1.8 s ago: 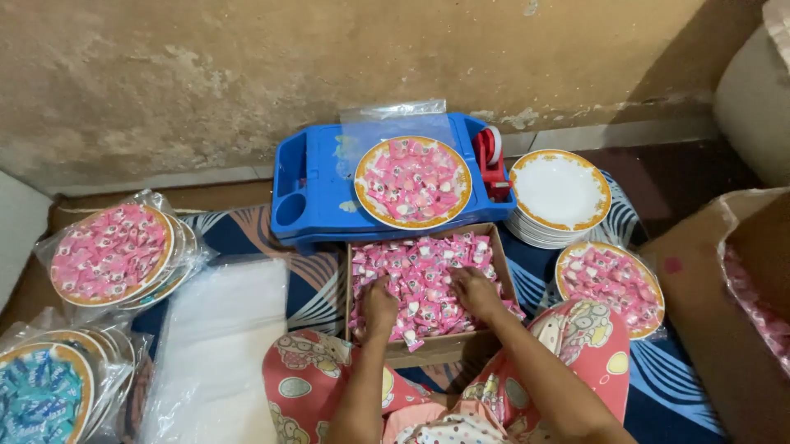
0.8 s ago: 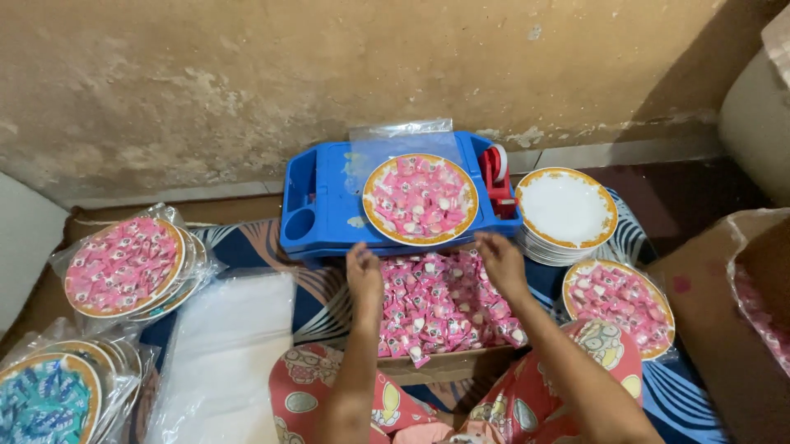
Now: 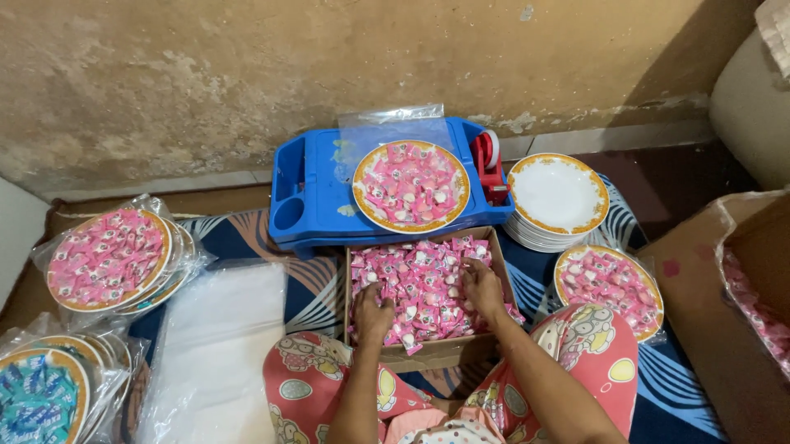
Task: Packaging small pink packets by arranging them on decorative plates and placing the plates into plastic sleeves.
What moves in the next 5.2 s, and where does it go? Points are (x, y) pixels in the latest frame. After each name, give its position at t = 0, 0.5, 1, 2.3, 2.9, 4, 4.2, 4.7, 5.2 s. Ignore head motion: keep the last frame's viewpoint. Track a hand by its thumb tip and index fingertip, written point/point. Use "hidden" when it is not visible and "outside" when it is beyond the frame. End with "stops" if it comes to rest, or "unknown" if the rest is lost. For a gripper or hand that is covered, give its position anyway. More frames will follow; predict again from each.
handful of pink packets: hidden (369, 285) (369, 217) hidden hidden hidden hidden hidden hidden
handful of pink packets: hidden (475, 275) (484, 203) hidden hidden hidden hidden hidden hidden
left hand: (389, 300)/(384, 286) (372, 294)/(370, 275) (370, 214)/(365, 203) (384, 303)/(381, 281) (392, 298)/(387, 287) (377, 282)/(382, 274) (381, 285)/(375, 280) (379, 280)/(370, 259) (387, 237)/(375, 215)
right hand: (461, 272)/(460, 259) (469, 271)/(464, 262) (485, 199)/(487, 184) (460, 215)/(452, 205) (461, 282)/(459, 276) (480, 267)/(480, 262) (472, 268)/(474, 264) (490, 253)/(490, 245) (420, 195)/(416, 176)

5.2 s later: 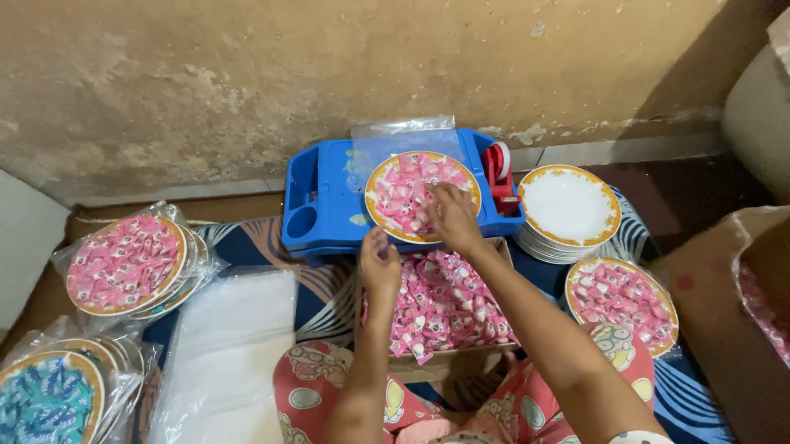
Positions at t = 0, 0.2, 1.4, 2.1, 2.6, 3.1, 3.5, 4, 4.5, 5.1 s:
left hand: (395, 248)/(383, 226) (391, 288)/(386, 270) (401, 307)/(396, 287) (381, 302)/(372, 290) (381, 238)/(364, 222) (393, 307)/(394, 294) (398, 312)/(388, 293) (378, 299)/(386, 290) (379, 234)/(377, 224) (393, 305)/(394, 302)
right hand: (428, 206)/(423, 188) (405, 217)/(403, 207) (462, 295)/(468, 276) (501, 270)/(499, 259) (485, 216)/(488, 201) (470, 294)/(466, 279) (502, 275)/(495, 264) (502, 255)/(510, 235) (481, 232)/(477, 222) (484, 276)/(480, 258)

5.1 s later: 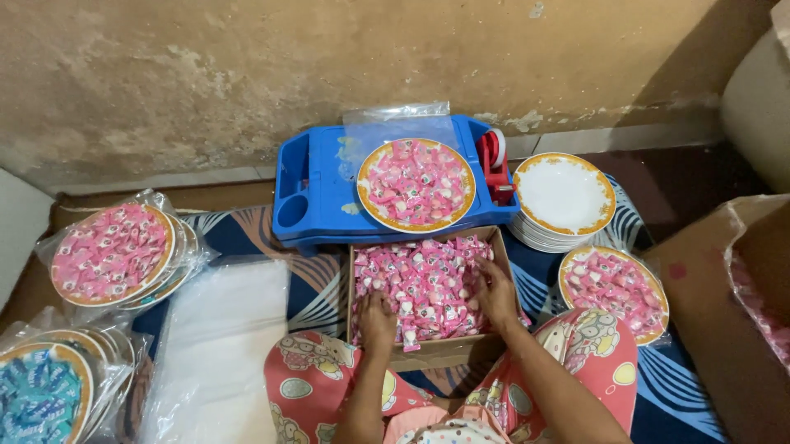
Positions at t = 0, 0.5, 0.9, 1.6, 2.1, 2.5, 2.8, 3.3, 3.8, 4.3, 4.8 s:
handful of pink packets: hidden (378, 298) (379, 239) hidden hidden hidden hidden hidden hidden hidden hidden
left hand: (387, 302)/(387, 299) (380, 297)/(380, 288) (370, 232)/(368, 223) (379, 291)/(380, 280) (379, 301)/(384, 292) (379, 300)/(385, 293) (380, 303)/(386, 294) (381, 302)/(386, 294) (380, 302)/(387, 295) (377, 299)/(383, 291) (393, 295)/(385, 277)
right hand: (478, 274)/(474, 256) (471, 272)/(479, 256) (484, 226)/(487, 208) (396, 206)/(402, 187) (387, 191)/(395, 168) (385, 200)/(392, 186) (379, 190)/(389, 166) (369, 191)/(391, 163) (379, 204)/(394, 176) (430, 207)/(428, 194) (455, 294)/(450, 274)

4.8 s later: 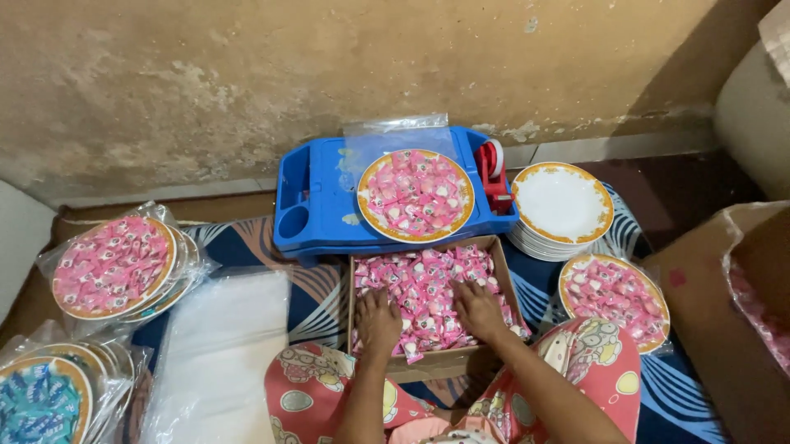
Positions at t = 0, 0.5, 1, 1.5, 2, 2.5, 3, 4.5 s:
left hand: (394, 304)/(386, 286) (390, 307)/(389, 288) (371, 255)/(359, 235) (385, 289)/(379, 270) (385, 307)/(386, 286) (399, 203)/(383, 177) (367, 234)/(361, 220) (362, 205)/(358, 184)
right hand: (455, 302)/(451, 282) (478, 284)/(469, 271) (497, 230)/(498, 213) (467, 277)/(465, 263) (478, 274)/(473, 263) (452, 185)/(457, 165) (414, 216)/(412, 207) (465, 199)/(464, 187)

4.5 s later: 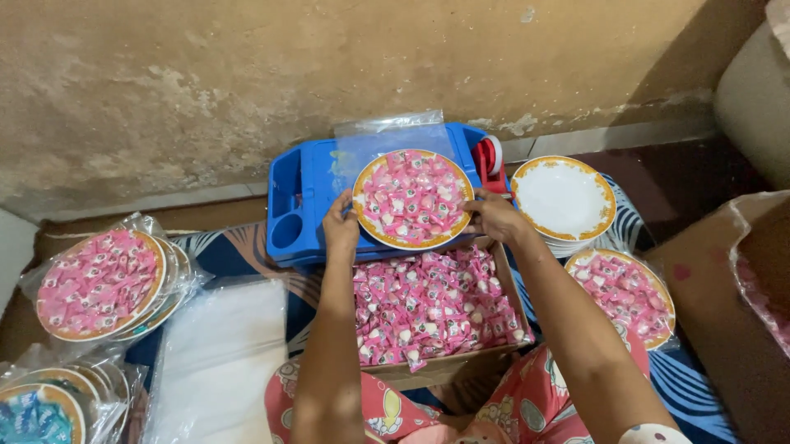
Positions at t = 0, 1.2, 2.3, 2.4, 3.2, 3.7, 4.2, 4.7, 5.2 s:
gold-rimmed plate of pink packets: (412, 199) (418, 190) (415, 192) (419, 190) (410, 187) (413, 194) (413, 194) (416, 214) (415, 214)
clear plastic sleeve: (395, 152) (403, 174) (400, 184) (404, 190) (413, 246) (416, 248) (430, 245) (429, 263) (421, 244)
left hand: (353, 213)/(348, 191) (371, 230)/(363, 216) (372, 238)/(380, 224) (377, 243)/(384, 229) (384, 323)/(392, 315) (380, 333)/(370, 306) (363, 210)/(353, 209) (380, 237)/(371, 236) (387, 274)/(384, 266)
right hand: (460, 203)/(458, 190) (447, 215)/(467, 199) (439, 221)/(457, 209) (443, 219)/(462, 207) (424, 217)/(446, 194) (448, 303)/(442, 263) (489, 195)/(490, 187) (469, 223)/(471, 211) (469, 258)/(466, 252)

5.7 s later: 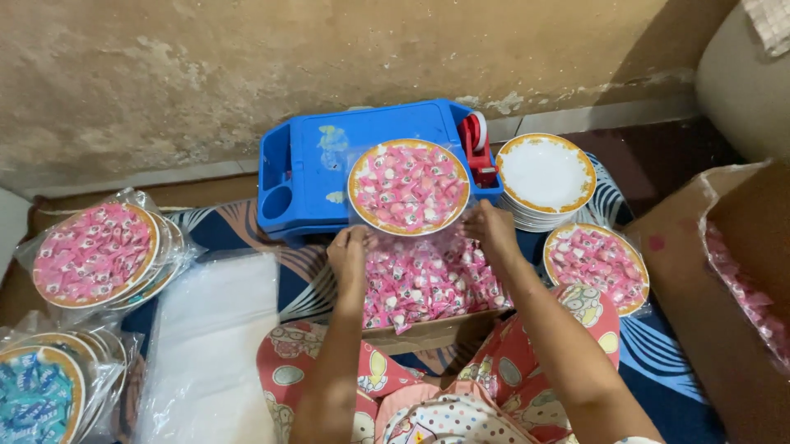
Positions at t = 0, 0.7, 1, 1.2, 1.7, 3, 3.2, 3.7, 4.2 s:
gold-rimmed plate of pink packets: (409, 186) (438, 194) (501, 187) (569, 209) (633, 265) (609, 268) stops
clear plastic sleeve: (410, 197) (434, 195) (494, 188) (562, 204) (629, 267) (610, 268) stops
empty gold-rimmed white plate: (546, 173) (546, 173) (546, 173) (546, 173) (546, 173) (556, 164) (576, 170) (506, 121) (392, 154)
left hand: (368, 227)/(368, 224) (407, 232)/(378, 223) (446, 192)/(456, 189) (525, 197)/(525, 195) (595, 247)/(593, 238) (536, 201)/(506, 192) (537, 200)/(511, 195) (450, 137)/(434, 125) (357, 175)/(343, 171)
right hand: (479, 199)/(467, 213) (478, 216)/(478, 193) (557, 220)/(548, 187) (635, 233)/(622, 207) (712, 273)/(686, 264) (573, 201)/(595, 197) (597, 197)/(616, 195) (545, 156)/(562, 140) (433, 164)/(446, 152)

